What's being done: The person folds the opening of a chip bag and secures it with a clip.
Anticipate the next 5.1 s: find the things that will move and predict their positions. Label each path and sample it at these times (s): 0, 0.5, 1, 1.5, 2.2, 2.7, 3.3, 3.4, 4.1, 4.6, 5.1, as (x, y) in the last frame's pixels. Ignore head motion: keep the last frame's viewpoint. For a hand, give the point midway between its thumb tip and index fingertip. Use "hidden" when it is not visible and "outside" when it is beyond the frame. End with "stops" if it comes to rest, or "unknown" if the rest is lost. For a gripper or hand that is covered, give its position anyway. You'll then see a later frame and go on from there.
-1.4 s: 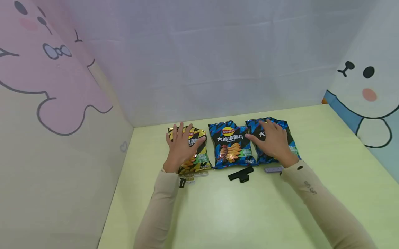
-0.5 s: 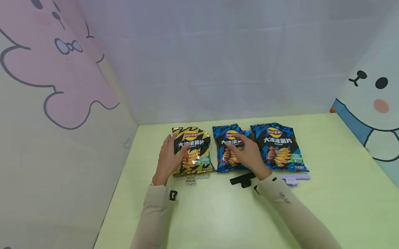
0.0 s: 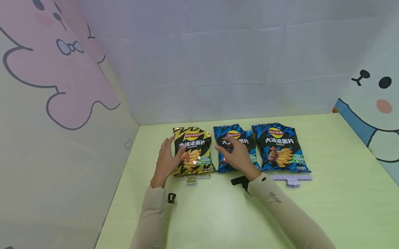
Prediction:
right hand: (218, 143) (209, 146) (202, 148) stops

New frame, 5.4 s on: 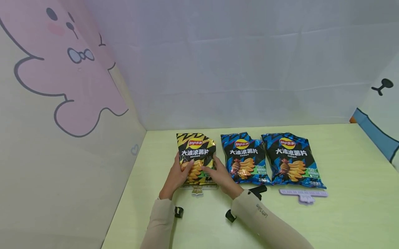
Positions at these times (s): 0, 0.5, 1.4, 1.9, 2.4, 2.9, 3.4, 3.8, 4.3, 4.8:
yellow and black chip bag: (196, 158) (196, 158) (197, 156) (199, 155) (200, 154) (202, 153) (204, 153) (205, 153) stops
left hand: (186, 155) (186, 154) (187, 153) (189, 152) (190, 152) (192, 151) (194, 151) (195, 151) (196, 151) (198, 152)
right hand: (208, 160) (208, 159) (209, 158) (210, 157) (212, 157) (215, 157) (217, 157) (218, 156) (220, 157) (222, 157)

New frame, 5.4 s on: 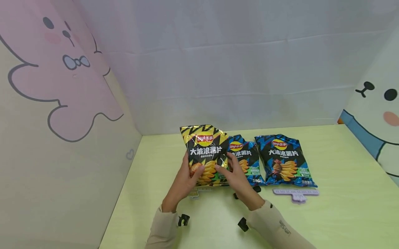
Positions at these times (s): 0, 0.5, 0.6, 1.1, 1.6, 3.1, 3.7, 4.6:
yellow and black chip bag: (206, 156) (209, 158) (210, 157) (211, 158) (212, 159) (220, 165) (222, 167) (226, 173)
left hand: (196, 156) (199, 157) (199, 157) (200, 158) (201, 159) (208, 167) (210, 169) (213, 174)

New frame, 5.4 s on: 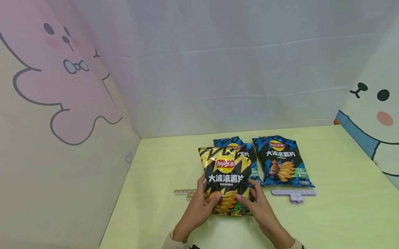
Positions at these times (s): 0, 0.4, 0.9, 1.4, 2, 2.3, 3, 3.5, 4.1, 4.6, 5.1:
yellow and black chip bag: (226, 181) (226, 183) (227, 187) (228, 190) (227, 191) (227, 191) (231, 193) (231, 194) (231, 196) stops
left hand: (213, 182) (212, 183) (213, 185) (212, 185) (213, 185) (213, 186) (210, 182) (202, 159) (222, 158) (231, 164) (231, 167)

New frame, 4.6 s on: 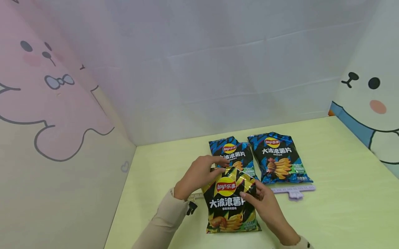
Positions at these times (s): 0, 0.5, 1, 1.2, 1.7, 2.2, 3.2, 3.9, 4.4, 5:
left hand: (227, 167) (226, 170) (225, 171) stops
right hand: (240, 185) (242, 185) (243, 186) (242, 187) (244, 189) (246, 188) (248, 186) (249, 186) (240, 183) (239, 185)

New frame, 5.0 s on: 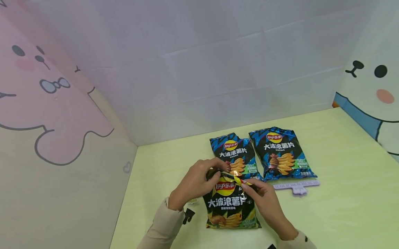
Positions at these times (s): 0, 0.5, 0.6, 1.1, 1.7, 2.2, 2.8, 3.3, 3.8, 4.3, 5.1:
translucent beige bag clip: (193, 201) (193, 201) (193, 201) (193, 201) (193, 201) (193, 201) (193, 201) (193, 201) (193, 201) (192, 196) (190, 185)
left hand: (224, 172) (231, 177) (231, 177) (230, 178) (229, 177) (224, 170) (190, 176) (190, 190) (194, 200) (193, 196) (188, 185)
right hand: (240, 183) (241, 184) (241, 184) (240, 183) (235, 181) stops

